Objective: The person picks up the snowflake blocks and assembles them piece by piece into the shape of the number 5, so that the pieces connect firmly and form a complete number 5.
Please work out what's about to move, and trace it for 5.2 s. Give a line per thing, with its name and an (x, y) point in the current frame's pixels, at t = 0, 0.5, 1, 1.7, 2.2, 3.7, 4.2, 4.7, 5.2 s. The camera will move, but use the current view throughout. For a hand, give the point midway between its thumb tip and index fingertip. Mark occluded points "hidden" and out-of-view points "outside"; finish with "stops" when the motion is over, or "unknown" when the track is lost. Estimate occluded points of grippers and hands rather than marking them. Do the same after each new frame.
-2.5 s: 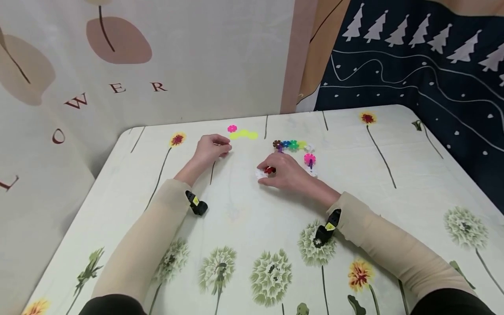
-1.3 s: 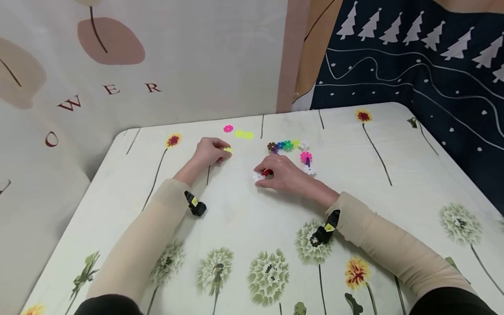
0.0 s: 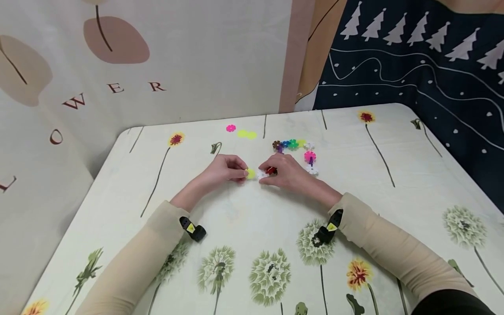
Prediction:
multicolored snowflake block chain: (276, 144) (276, 145) (276, 145) (272, 146) (272, 149) (262, 145) stops
yellow snowflake block: (250, 174) (253, 173) (253, 173) (253, 176) (255, 175) (259, 176) stops
yellow snowflake block: (243, 134) (243, 134) (243, 134) (243, 134) (243, 134) (243, 134) (243, 134) (244, 133) (238, 148)
left hand: (240, 173) (243, 173) (243, 173) (243, 176) (244, 176) (248, 172) (237, 139) (235, 133) (233, 151)

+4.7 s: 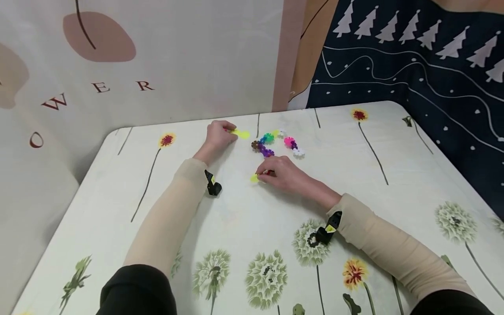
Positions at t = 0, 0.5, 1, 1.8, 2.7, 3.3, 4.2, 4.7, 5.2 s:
yellow snowflake block: (254, 179) (254, 179) (255, 178) (254, 176) (254, 175) (255, 177) (258, 177) (264, 179) (269, 179)
yellow snowflake block: (237, 133) (231, 148) (232, 163) (243, 173) (248, 176) (249, 177) (251, 178) (256, 181) (261, 182)
left hand: (228, 133) (226, 151) (226, 164) (237, 170) (239, 172) (241, 174) (241, 175) (235, 163) (237, 136)

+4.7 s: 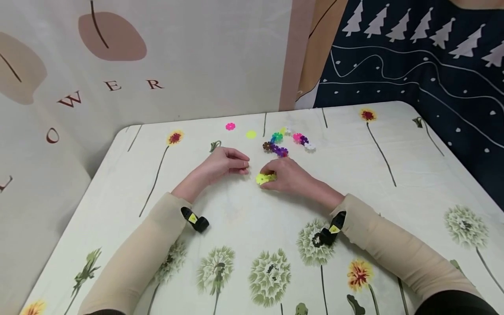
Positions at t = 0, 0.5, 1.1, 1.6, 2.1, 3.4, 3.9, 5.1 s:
yellow snowflake block: (251, 135) (251, 135) (248, 145) (242, 156) (247, 170) (254, 180) stops
left hand: (241, 161) (243, 134) (242, 145) (234, 155) (238, 168) (244, 178) (242, 179) (227, 145)

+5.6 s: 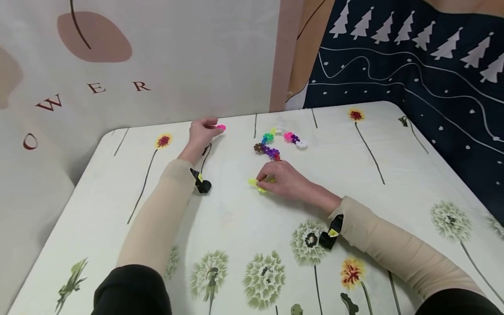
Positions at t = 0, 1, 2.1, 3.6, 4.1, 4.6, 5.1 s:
pink snowflake block: (221, 128) (218, 134) (232, 168) (246, 180) (248, 180) (248, 182) (252, 184)
left hand: (212, 125) (212, 134) (226, 165) (241, 176) (243, 176) (237, 176) (234, 167)

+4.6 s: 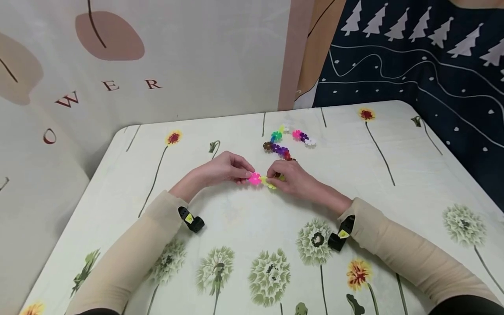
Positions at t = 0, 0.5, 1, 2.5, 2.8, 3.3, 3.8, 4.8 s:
multicolored snowflake block chain: (267, 146) (268, 148) (270, 150) (274, 151) (269, 152) (254, 154) (247, 153) (248, 154)
yellow snowflake block: hidden hidden (287, 185) (311, 177) (310, 178) (294, 179) (274, 181) (273, 180)
yellow snowflake block: (271, 185) (275, 187) (283, 186) (306, 177) (305, 179) (289, 181) (268, 183) (268, 182)
yellow snowflake block: (264, 180) (267, 183) (276, 187) (299, 180) (298, 181) (284, 184) (262, 183) (261, 182)
pink snowflake block: (255, 179) (259, 182) (267, 188) (290, 184) (290, 187) (275, 191) (254, 186) (253, 184)
left hand: (244, 174) (241, 165) (241, 162) (263, 150) (257, 151) (242, 152) (235, 151) (234, 145)
right hand: (261, 182) (264, 184) (270, 191) (294, 181) (291, 183) (279, 184) (264, 185) (263, 185)

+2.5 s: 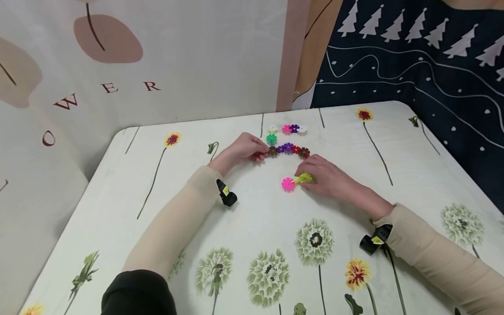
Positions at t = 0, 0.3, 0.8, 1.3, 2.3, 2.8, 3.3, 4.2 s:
multicolored snowflake block chain: (272, 151) (267, 153) (252, 155) (245, 154) stops
yellow snowflake block: (309, 178) (308, 178) (292, 180) (272, 181) stops
yellow snowflake block: (304, 178) (303, 179) (288, 181) (267, 183) stops
yellow snowflake block: (298, 180) (297, 182) (282, 185) (260, 184) stops
pink snowflake block: (288, 185) (288, 188) (273, 191) (252, 187) stops
left hand: (262, 151) (255, 152) (240, 153) (233, 152) (233, 146) (238, 128) stops
right hand: (292, 182) (290, 183) (277, 185) (262, 186) stops

